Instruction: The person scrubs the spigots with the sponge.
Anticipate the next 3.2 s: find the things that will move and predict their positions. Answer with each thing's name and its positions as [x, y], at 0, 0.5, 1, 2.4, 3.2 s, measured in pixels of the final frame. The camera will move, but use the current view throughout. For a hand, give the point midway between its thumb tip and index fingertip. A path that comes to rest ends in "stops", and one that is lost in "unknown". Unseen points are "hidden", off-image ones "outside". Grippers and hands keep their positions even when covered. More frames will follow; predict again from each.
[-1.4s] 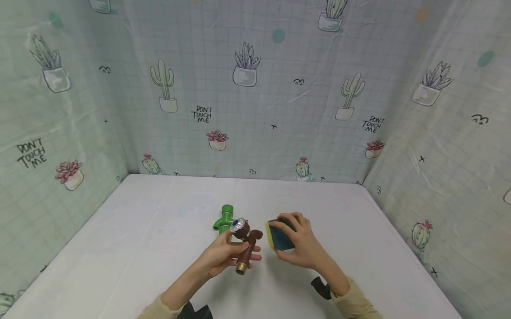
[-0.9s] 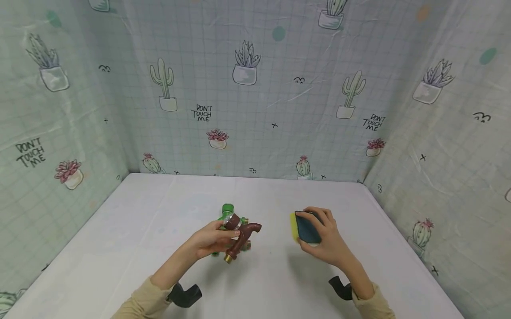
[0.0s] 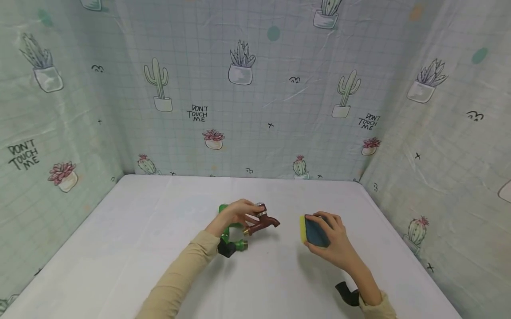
yellow and blue sponge: [315, 230] [314, 229] [311, 231] [298, 237] [287, 243]
left hand: [261, 211] [263, 218] [263, 210] [232, 209] [211, 244]
right hand: [305, 232] [305, 230] [301, 231] [288, 236] [276, 242]

